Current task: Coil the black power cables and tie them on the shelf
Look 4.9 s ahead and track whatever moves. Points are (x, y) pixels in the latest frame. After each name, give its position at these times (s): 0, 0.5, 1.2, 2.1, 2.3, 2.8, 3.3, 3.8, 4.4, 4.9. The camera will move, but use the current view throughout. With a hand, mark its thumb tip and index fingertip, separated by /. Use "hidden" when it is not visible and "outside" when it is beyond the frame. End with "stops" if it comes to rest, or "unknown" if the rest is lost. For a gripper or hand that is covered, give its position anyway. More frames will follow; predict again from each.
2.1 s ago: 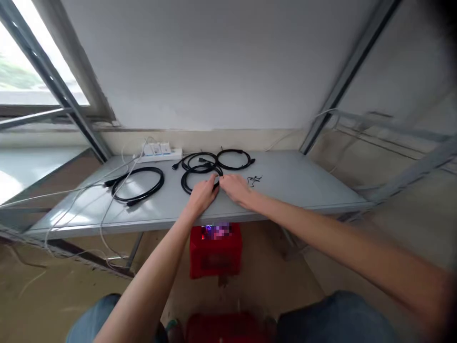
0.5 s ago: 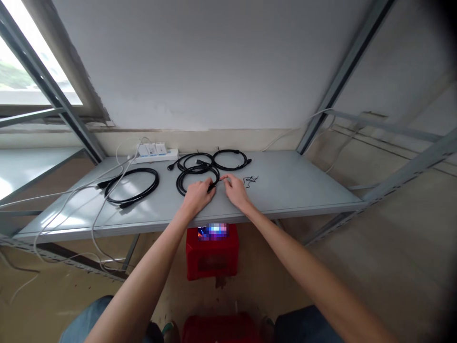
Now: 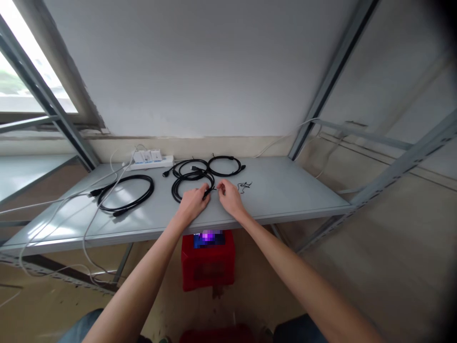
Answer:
coiled black power cable: (192, 187) (190, 190) (184, 197) (180, 150) (189, 147) (191, 156) (189, 183) (194, 191) (194, 196) (193, 190)
left hand: (210, 195)/(209, 189) (201, 203)/(197, 206) (185, 217)/(182, 220) (216, 138)/(207, 131) (222, 140)/(215, 130) (178, 154)/(168, 137) (182, 171)/(181, 173) (189, 189)/(185, 176) (198, 206)/(195, 201) (206, 204)/(205, 204)
right hand: (223, 189)/(217, 188) (222, 188)/(218, 184) (221, 187)/(216, 184) (195, 173)/(195, 167) (203, 150)/(204, 162) (200, 128)/(203, 145) (203, 173)/(212, 184) (209, 189)/(210, 178) (215, 184)/(212, 178) (251, 179)/(245, 173)

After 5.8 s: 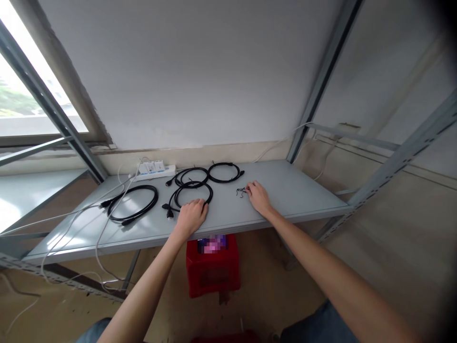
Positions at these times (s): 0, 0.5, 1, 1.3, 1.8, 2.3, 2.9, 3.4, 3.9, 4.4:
black twist tie: hidden (248, 189) (248, 184) (248, 182) (216, 186) (213, 194) (210, 198) (211, 195) (211, 196) (208, 202)
left hand: (207, 205)/(203, 208) (206, 206)/(203, 209) (208, 206)/(203, 209) (208, 206)/(203, 209) (210, 206)/(206, 208) (206, 209)/(206, 204) (206, 208)/(207, 196) (213, 210)/(208, 190) (208, 208)/(210, 189) (207, 206)/(206, 207)
right hand: (248, 189)/(246, 191) (250, 188)/(248, 189) (253, 186)/(250, 186) (255, 183)/(253, 185) (220, 188)/(218, 191) (217, 193)/(214, 197) (215, 199)/(209, 200) (216, 193)/(213, 195) (214, 194)/(210, 197) (211, 197)/(209, 199)

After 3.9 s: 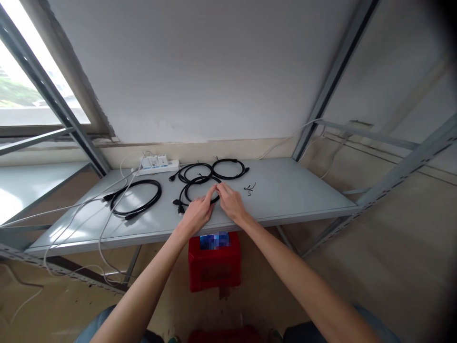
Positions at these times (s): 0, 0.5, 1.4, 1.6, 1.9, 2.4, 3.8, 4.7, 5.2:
coiled black power cable: (201, 191) (199, 192) (192, 191) (189, 189) (195, 190) (194, 190) (198, 191) stops
black twist tie: (216, 192) (213, 198) (205, 194) (201, 194) (207, 195) (206, 195) (211, 199) stops
left hand: (212, 204)/(215, 185) (211, 203)/(210, 204) (202, 198)/(202, 198) (201, 196)/(200, 196) (205, 198)/(205, 199) (205, 198)/(204, 199) (211, 202)/(210, 204) stops
right hand: (219, 190)/(214, 193) (216, 193)/(213, 195) (209, 203)/(202, 189) (207, 206)/(201, 188) (209, 203)/(205, 188) (211, 204)/(206, 193) (211, 199)/(212, 203) (215, 195)/(211, 199) (212, 197)/(210, 200)

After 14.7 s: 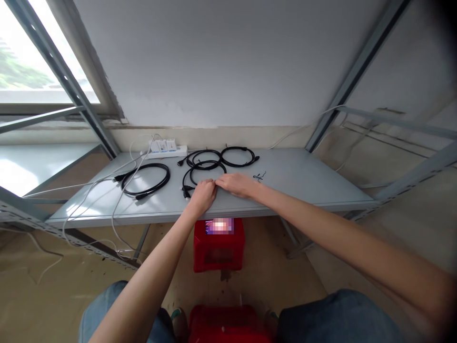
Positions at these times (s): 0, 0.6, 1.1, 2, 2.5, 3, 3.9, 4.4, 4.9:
coiled black power cable: (206, 175) (206, 176) (206, 176) (232, 166) (265, 163) (285, 161) (289, 162) stops
coiled black power cable: (146, 180) (146, 180) (146, 180) (146, 180) (146, 180) (146, 180) (163, 184) (194, 184) (199, 193)
black twist tie: (215, 182) (216, 183) (217, 185) (233, 191) hidden hidden hidden hidden hidden
left hand: (216, 185)/(216, 190) (215, 186)/(216, 191) (216, 187)/(219, 188) (227, 192)/(232, 184) (217, 189)/(231, 170) (215, 186)/(223, 171) (219, 189)/(223, 188) (208, 202)/(212, 184) (192, 205)/(186, 214)
right hand: (228, 186)/(220, 187) (225, 188)/(221, 187) (220, 185)/(219, 188) (249, 149)/(249, 154) unknown

